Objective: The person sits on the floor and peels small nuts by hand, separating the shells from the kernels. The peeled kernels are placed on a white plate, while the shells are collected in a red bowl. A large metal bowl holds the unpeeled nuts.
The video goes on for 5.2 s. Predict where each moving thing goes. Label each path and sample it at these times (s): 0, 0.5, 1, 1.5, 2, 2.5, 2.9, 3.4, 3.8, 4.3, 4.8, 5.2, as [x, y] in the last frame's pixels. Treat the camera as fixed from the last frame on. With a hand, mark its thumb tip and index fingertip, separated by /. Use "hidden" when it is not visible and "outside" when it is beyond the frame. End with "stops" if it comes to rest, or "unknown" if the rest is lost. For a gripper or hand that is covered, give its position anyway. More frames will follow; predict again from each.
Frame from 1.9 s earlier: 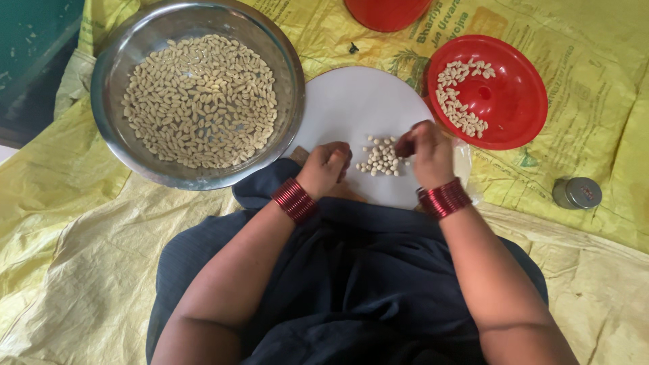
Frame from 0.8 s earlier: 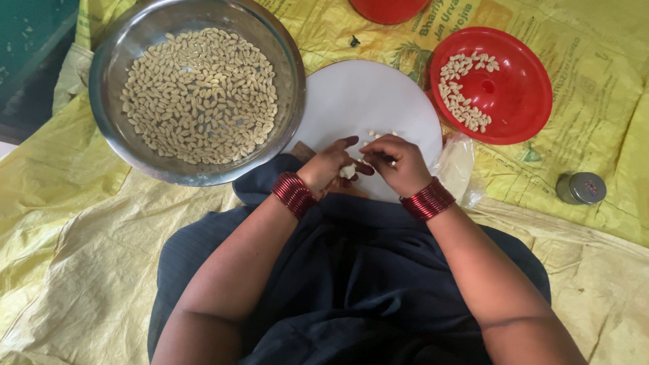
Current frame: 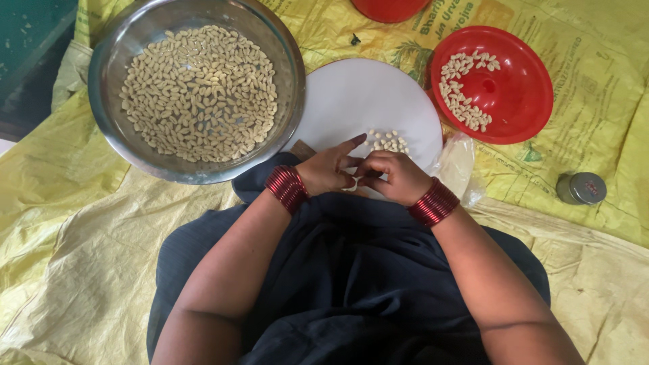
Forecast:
bunch of pale nut pieces: [352, 186] [352, 193] [349, 188] [346, 182] [342, 177] [343, 176] [343, 176] [343, 175] [348, 159] [360, 165] hidden hidden
left hand: [351, 184]/[363, 137] [348, 192]/[360, 146] [362, 162]/[369, 154] [366, 158]/[369, 149] [357, 146]/[365, 160] [364, 157]/[367, 163] [364, 153]/[369, 168] [350, 163]/[364, 152] [355, 168]/[349, 153] [356, 172]/[355, 151] [357, 174]/[359, 170] [363, 176]/[360, 169]
right hand: [360, 184]/[360, 176] [373, 149]/[374, 144] [375, 157]/[376, 143] [373, 158]/[376, 142] [368, 158]/[369, 150] [362, 169]/[365, 147] [368, 160]/[363, 146] [378, 154]/[377, 145] [406, 154]/[403, 149] [390, 158]/[383, 144] [366, 175]/[371, 169] [366, 169]/[367, 173]

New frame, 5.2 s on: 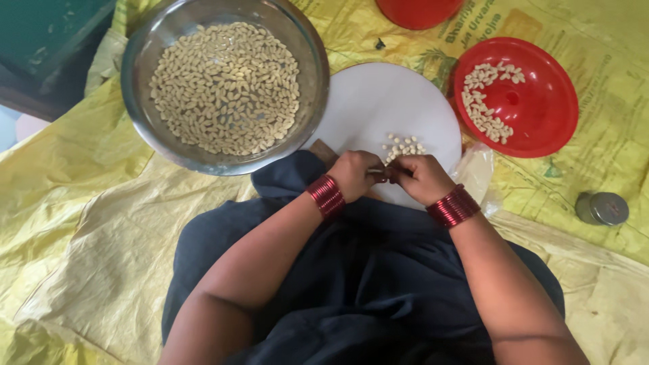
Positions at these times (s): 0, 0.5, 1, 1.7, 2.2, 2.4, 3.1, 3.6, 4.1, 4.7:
left hand: [384, 178]/[381, 171] [380, 169]/[380, 159] [382, 166]/[382, 174] [374, 145]/[373, 156] [389, 159]/[395, 149] [386, 157]/[392, 148] [387, 154]/[389, 157] [386, 149]/[387, 159] [385, 147]/[387, 161] [365, 162]/[380, 148]
right hand: [387, 172]/[389, 176] [390, 166]/[385, 162] [387, 171]/[381, 157] [399, 158]/[393, 154] [401, 152]/[394, 151] [403, 155]/[393, 151] [395, 159]/[399, 131] [397, 158]/[403, 129] [398, 161]/[418, 121] [415, 144]/[423, 135]

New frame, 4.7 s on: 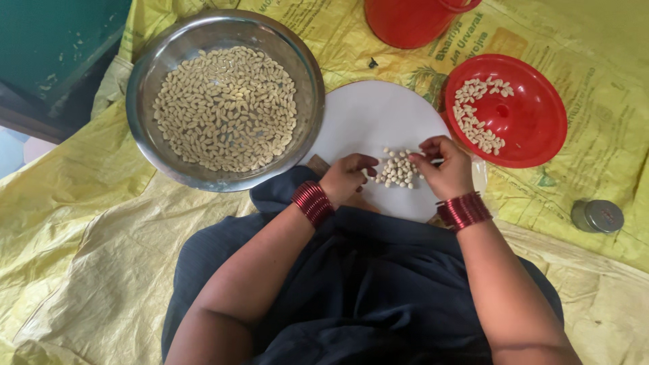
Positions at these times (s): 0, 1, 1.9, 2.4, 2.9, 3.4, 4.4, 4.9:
left hand: [364, 177]/[378, 163] [377, 177]/[377, 168] [360, 145]/[370, 167] [381, 170]/[382, 164] [383, 175]/[386, 174] [380, 175]/[381, 178] [365, 167]/[367, 174] [358, 175]/[370, 172]
right hand: [412, 159]/[419, 150] [381, 181]/[380, 175] [395, 169]/[390, 166] [388, 170]/[388, 165] [390, 175]/[390, 161] [385, 179]/[380, 166] [394, 168]/[393, 164] [414, 170]/[413, 162]

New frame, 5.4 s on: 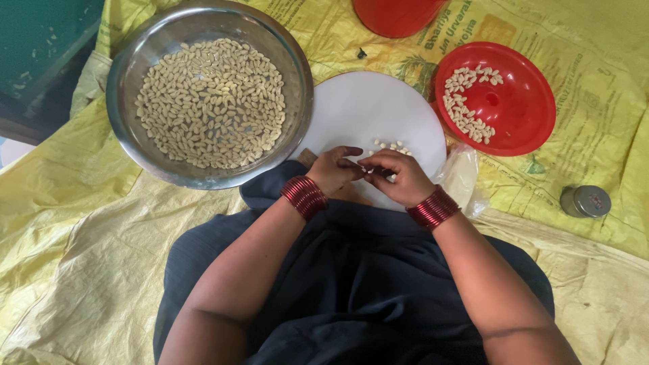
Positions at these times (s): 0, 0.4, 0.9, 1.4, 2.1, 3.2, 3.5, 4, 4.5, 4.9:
small pale nut: hidden hidden hidden hidden [367, 159] [377, 169] [371, 167] [378, 170] [376, 166] hidden
left hand: [360, 172]/[361, 152] [350, 171]/[361, 149] [360, 161]/[362, 162] [368, 183]/[365, 181] [363, 163]/[363, 154] [372, 173]/[380, 170] [369, 168]/[374, 165] [370, 168]/[371, 179] [369, 164]/[371, 165] [348, 146]/[356, 155]
right hand: [370, 177]/[364, 165] [377, 162]/[376, 158] [370, 172]/[368, 160] [374, 163]/[376, 158] [378, 162]/[368, 154] [377, 176]/[380, 154] [374, 179]/[368, 156] [372, 174]/[378, 163] [372, 169]/[377, 160] [442, 123]/[426, 133]

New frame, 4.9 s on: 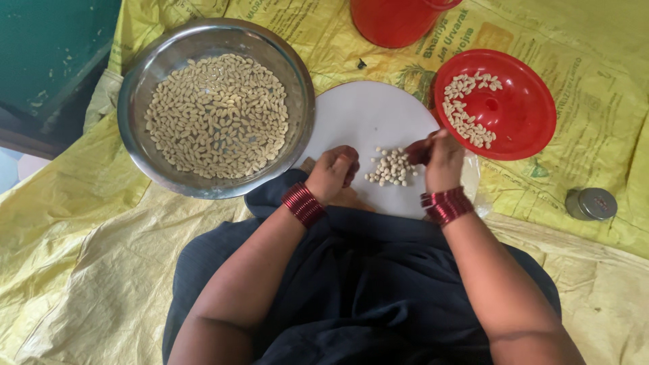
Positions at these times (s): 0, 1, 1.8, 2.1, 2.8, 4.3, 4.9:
left hand: [350, 154]/[358, 162] [353, 172]/[354, 170] [358, 176]/[351, 146] [354, 178]/[362, 149] [260, 118]/[255, 110] [361, 186]/[366, 184] [368, 171]/[369, 160]
right hand: [442, 129]/[427, 139] [386, 184]/[386, 181] [368, 185]/[360, 165] [378, 173]/[375, 167] [497, 127]/[506, 119] [386, 160]/[383, 155] [377, 168]/[377, 160]

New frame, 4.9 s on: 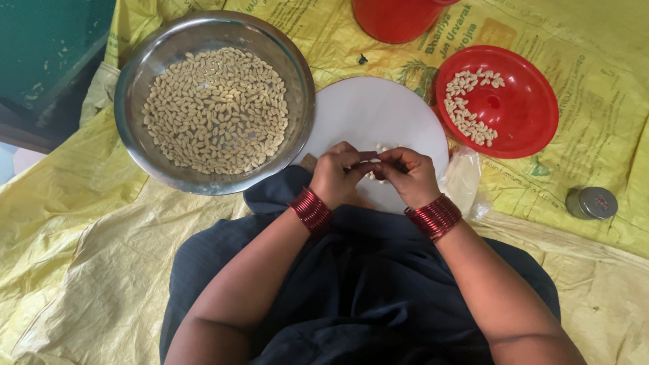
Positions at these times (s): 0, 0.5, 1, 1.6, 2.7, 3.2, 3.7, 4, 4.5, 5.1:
left hand: [370, 169]/[371, 158] [374, 165]/[378, 160] [374, 166]/[376, 174] [356, 151]/[362, 165] [360, 162]/[368, 168] [360, 163]/[363, 161] [367, 163]/[369, 170] [367, 164]/[370, 170] [352, 157]/[364, 160] [367, 165]/[377, 153]
right hand: [379, 166]/[379, 158] [386, 169]/[386, 160] [377, 175]/[376, 161] [438, 130]/[426, 143] [367, 167]/[367, 160] [374, 170]/[368, 155] [373, 170]/[372, 165] [380, 166]/[374, 160] [380, 166]/[379, 160] [386, 160]/[384, 154]

